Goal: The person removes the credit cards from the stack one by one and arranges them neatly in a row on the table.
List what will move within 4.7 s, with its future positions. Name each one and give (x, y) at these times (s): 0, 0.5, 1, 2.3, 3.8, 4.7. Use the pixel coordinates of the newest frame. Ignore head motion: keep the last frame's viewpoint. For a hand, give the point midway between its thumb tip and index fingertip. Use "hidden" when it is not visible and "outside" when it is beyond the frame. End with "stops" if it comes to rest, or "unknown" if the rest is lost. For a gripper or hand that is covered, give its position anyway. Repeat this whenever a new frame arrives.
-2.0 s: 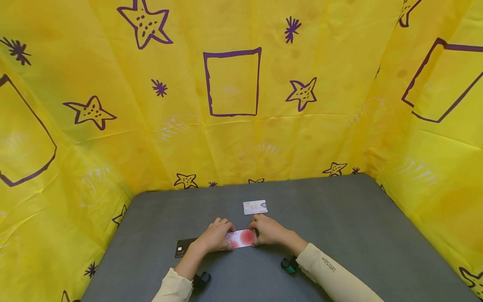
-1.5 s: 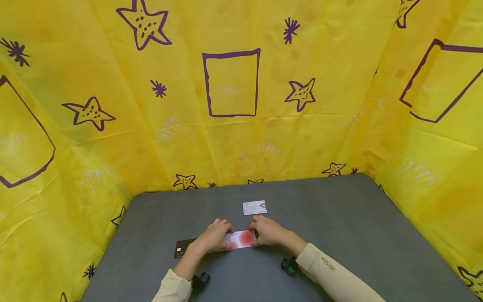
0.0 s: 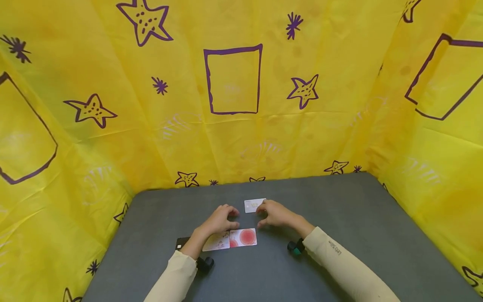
left hand: (236, 223) (245, 211) (247, 207) (247, 208) (248, 209) (249, 214)
right hand: (255, 223) (258, 210) (258, 208) (260, 207) (262, 207) (262, 212)

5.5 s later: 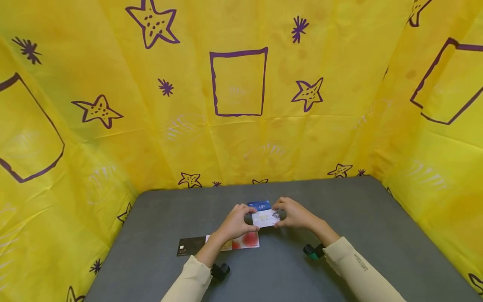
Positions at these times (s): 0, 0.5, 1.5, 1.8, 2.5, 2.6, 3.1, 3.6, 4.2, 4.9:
white illustrated credit card: (266, 218) (268, 223) (271, 232) (270, 234) stops
left hand: (256, 223) (258, 228) (260, 237) (260, 240) (260, 242) (260, 242) (260, 242) (260, 241) (260, 242) (255, 228)
right hand: (271, 221) (273, 226) (276, 235) (276, 238) (276, 239) (277, 240) (276, 240) (276, 240) (275, 239) (274, 221)

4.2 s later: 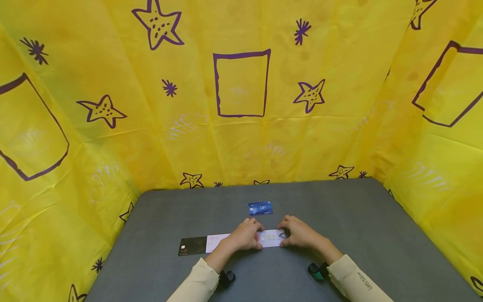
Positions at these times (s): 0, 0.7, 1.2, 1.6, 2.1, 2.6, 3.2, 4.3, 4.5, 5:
left hand: (261, 243) (256, 229) (253, 214) (252, 211) (252, 210) (253, 211) (253, 210) (251, 207) stops
right hand: (277, 240) (276, 221) (272, 209) (264, 207) (262, 209) (262, 209) (262, 209) (261, 206) stops

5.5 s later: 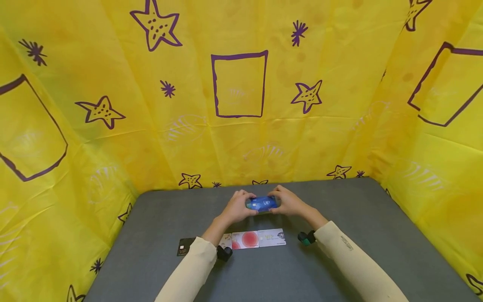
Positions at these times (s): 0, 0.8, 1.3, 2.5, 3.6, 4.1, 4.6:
dark blue credit card: (263, 203) (278, 209) (286, 217) (294, 232) (294, 234) (289, 233) (289, 233)
left hand: (255, 206) (270, 213) (279, 223) (287, 238) (287, 238) (279, 230) (265, 218)
right hand: (266, 206) (282, 213) (292, 222) (300, 238) (299, 236) (295, 226) (286, 215)

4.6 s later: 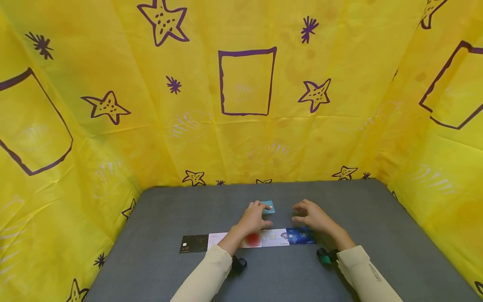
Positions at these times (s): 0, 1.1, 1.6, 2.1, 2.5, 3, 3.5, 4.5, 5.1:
turquoise credit card: (267, 206) (267, 206) (262, 206) (262, 208) (262, 210) (263, 211) (267, 209) (279, 210) (288, 214)
left hand: (269, 218) (255, 209) (254, 209) (254, 211) (254, 213) (256, 215) (259, 213) (270, 214) (279, 218)
right hand: (291, 216) (269, 206) (267, 206) (265, 210) (265, 211) (267, 212) (270, 212) (281, 212) (290, 216)

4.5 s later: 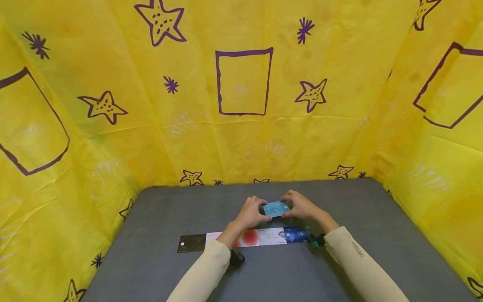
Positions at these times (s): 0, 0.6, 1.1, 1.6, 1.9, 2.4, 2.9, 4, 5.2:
turquoise credit card: (276, 209) (286, 213) (294, 218) (300, 222) (304, 225) (310, 228) (317, 229) (324, 232) (323, 233)
left hand: (268, 213) (276, 217) (285, 222) (291, 226) (296, 228) (302, 231) (309, 231) (314, 236) (312, 235)
right hand: (278, 211) (287, 215) (297, 220) (303, 224) (307, 227) (314, 232) (320, 231) (329, 235) (325, 234)

